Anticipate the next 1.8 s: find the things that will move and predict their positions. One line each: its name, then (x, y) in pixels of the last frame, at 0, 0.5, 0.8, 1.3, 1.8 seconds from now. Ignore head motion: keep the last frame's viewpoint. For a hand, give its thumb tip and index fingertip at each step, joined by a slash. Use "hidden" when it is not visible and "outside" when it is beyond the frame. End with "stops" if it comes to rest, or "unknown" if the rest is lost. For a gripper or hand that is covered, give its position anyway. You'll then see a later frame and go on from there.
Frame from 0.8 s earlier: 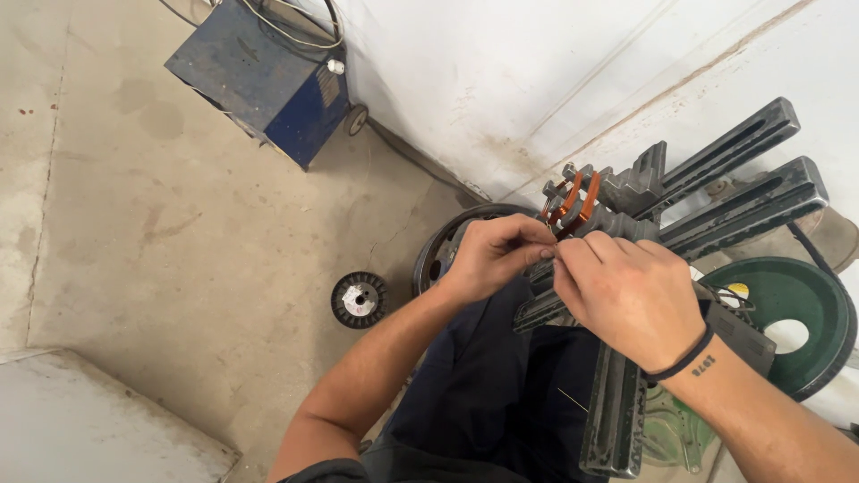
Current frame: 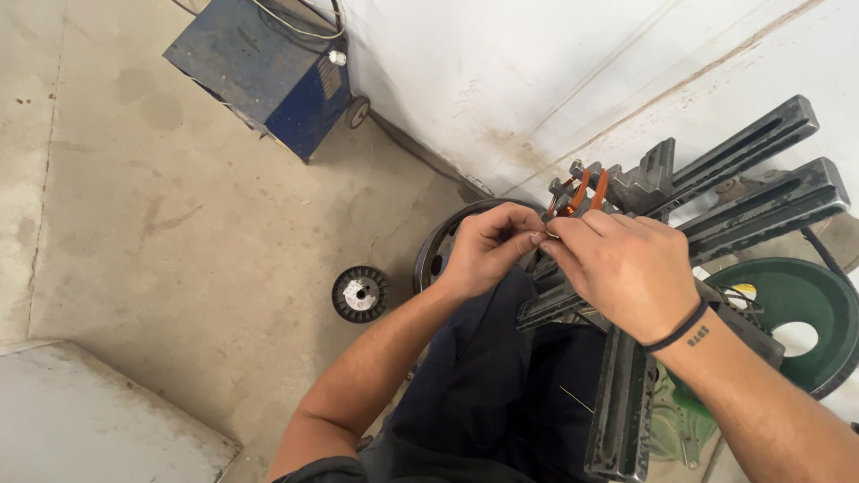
thin copper wire: (549, 235) (543, 232) (539, 235) (552, 228) (562, 219)
right hand: (556, 245)/(559, 232) (559, 233)/(563, 231) (555, 224)/(546, 215) (565, 228)/(582, 229) (594, 194)/(612, 205)

